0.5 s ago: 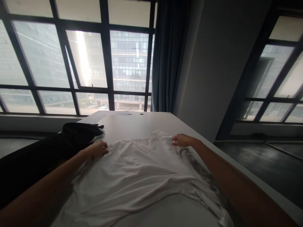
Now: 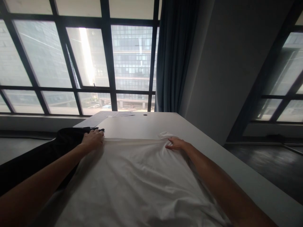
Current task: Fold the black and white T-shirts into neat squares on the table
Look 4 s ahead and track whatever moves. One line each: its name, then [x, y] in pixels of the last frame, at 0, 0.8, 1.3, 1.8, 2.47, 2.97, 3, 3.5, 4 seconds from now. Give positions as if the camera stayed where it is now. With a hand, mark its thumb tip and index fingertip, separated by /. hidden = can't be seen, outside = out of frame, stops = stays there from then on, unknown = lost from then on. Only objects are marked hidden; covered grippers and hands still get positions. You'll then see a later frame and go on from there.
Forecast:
white T-shirt: [135, 180] [142, 160] [142, 166] [138, 171] [149, 183] [148, 174] [148, 174] [147, 176] [139, 178]
left hand: [102, 143]/[104, 139] [115, 149]/[115, 148] [83, 207]/[88, 196] [82, 200]/[82, 193] [80, 183]/[87, 175] [87, 188]/[92, 171] [86, 189]/[91, 171] [91, 178]/[90, 171] [86, 178]/[82, 176]
right hand: [166, 148]/[167, 140] [170, 149]/[168, 145] [223, 206]/[200, 184] [207, 199]/[208, 196] [213, 167]/[211, 170] [214, 186]/[209, 167] [215, 186]/[209, 167] [212, 175]/[201, 161] [187, 161]/[185, 147]

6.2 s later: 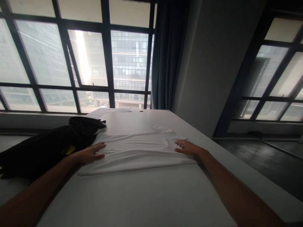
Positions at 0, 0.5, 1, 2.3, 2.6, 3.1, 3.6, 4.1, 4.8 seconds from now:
white T-shirt: [141, 152] [134, 156] [133, 155] [142, 155] [141, 152] [140, 151] [129, 141] [132, 141] [154, 151]
left hand: [104, 154]/[105, 146] [109, 137]/[109, 135] [108, 131]/[107, 132] [110, 155]/[111, 148] [108, 154]/[108, 147] [111, 157]/[113, 148] [106, 148]/[108, 146] [110, 151]/[114, 151] [140, 178]/[137, 180]
right hand: [174, 150]/[174, 144] [161, 128]/[160, 125] [163, 127]/[161, 125] [173, 151]/[176, 142] unknown

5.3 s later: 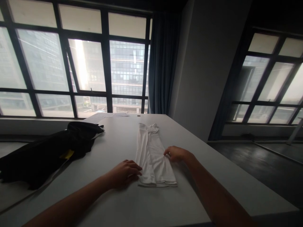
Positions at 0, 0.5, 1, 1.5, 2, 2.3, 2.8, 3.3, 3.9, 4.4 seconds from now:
white T-shirt: [152, 154] [151, 162] [152, 168] [147, 167] [140, 153] [140, 155] [140, 154] [137, 155] [136, 152] [136, 151]
left hand: [139, 177]/[143, 177] [142, 202]/[146, 200] [136, 178]/[142, 166] [142, 142]/[141, 138] [132, 131]/[130, 129] [131, 128]/[130, 129] [130, 159]/[132, 153] [126, 184]/[130, 179] [122, 147]/[123, 149] [124, 150]/[127, 141]
right hand: [172, 162]/[163, 155] [164, 159]/[155, 156] [156, 161]/[154, 154] [148, 143]/[151, 138] [142, 129]/[143, 128] [144, 133]/[144, 132] [154, 153]/[149, 149] [156, 165]/[151, 166] [148, 145]/[148, 149] [150, 151]/[146, 150]

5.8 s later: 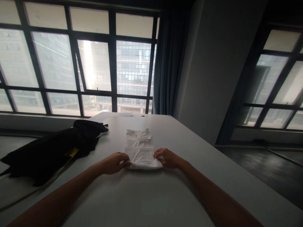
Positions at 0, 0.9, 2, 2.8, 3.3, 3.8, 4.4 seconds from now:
white T-shirt: [141, 150] [141, 163] [138, 158] [194, 145] [212, 151] stops
black Nike T-shirt: [84, 132] [84, 132] [84, 132] [84, 132] [84, 132] [81, 135] [135, 156]
left hand: [131, 165]/[131, 169] [129, 162]/[130, 167] [138, 165]/[137, 153] [128, 159]/[125, 152] [127, 160]/[125, 152] [89, 135]/[86, 131] [143, 179]/[148, 170]
right hand: [158, 161]/[153, 163] [155, 161]/[154, 164] [140, 163]/[140, 154] [184, 144]/[189, 143] [199, 150]/[197, 146] unknown

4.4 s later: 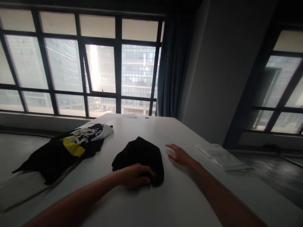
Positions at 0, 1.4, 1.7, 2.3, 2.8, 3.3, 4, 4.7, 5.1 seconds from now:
black Nike T-shirt: [140, 158] [147, 159] [148, 165] [148, 175] [148, 182] [140, 117] [148, 144] [147, 149] [145, 175]
left hand: [149, 182]/[154, 173] [114, 167]/[106, 156] [114, 150]/[114, 144] [110, 160]/[110, 155] [106, 157]/[108, 153] [107, 105]/[111, 99] [121, 151]/[121, 147] [123, 161]/[125, 151] [128, 154]/[124, 155]
right hand: [169, 155]/[165, 145] [183, 152]/[188, 155] [183, 156]/[180, 148] [185, 164]/[179, 156] [191, 175]/[190, 171] [189, 116]/[189, 110] [179, 153]/[177, 148] [180, 155]/[181, 151] [182, 156]/[184, 152]

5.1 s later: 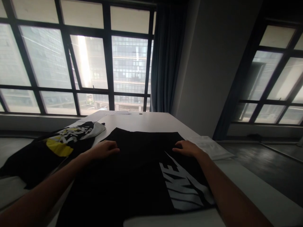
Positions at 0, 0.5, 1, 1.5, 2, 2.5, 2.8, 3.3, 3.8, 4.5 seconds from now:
black Nike T-shirt: [137, 170] [138, 164] [138, 162] [139, 154] [138, 147] [135, 148] [136, 149] [136, 156] [133, 145] [135, 146]
left hand: [119, 151]/[116, 152] [118, 132]/[118, 131] [114, 132]/[115, 131] [121, 146]/[121, 139] [108, 154]/[110, 148] [81, 168]/[93, 161] [93, 159]/[95, 159] [90, 159]/[87, 163] [92, 154]/[91, 152] [96, 146]/[95, 145]
right hand: [173, 149]/[175, 146] [170, 154]/[169, 148] [170, 153]/[170, 146] [167, 153]/[168, 146] [171, 151]/[171, 146] [197, 155]/[186, 149] [191, 155]/[186, 153] [185, 151]/[187, 153] [179, 145]/[180, 142] [180, 144]/[181, 141]

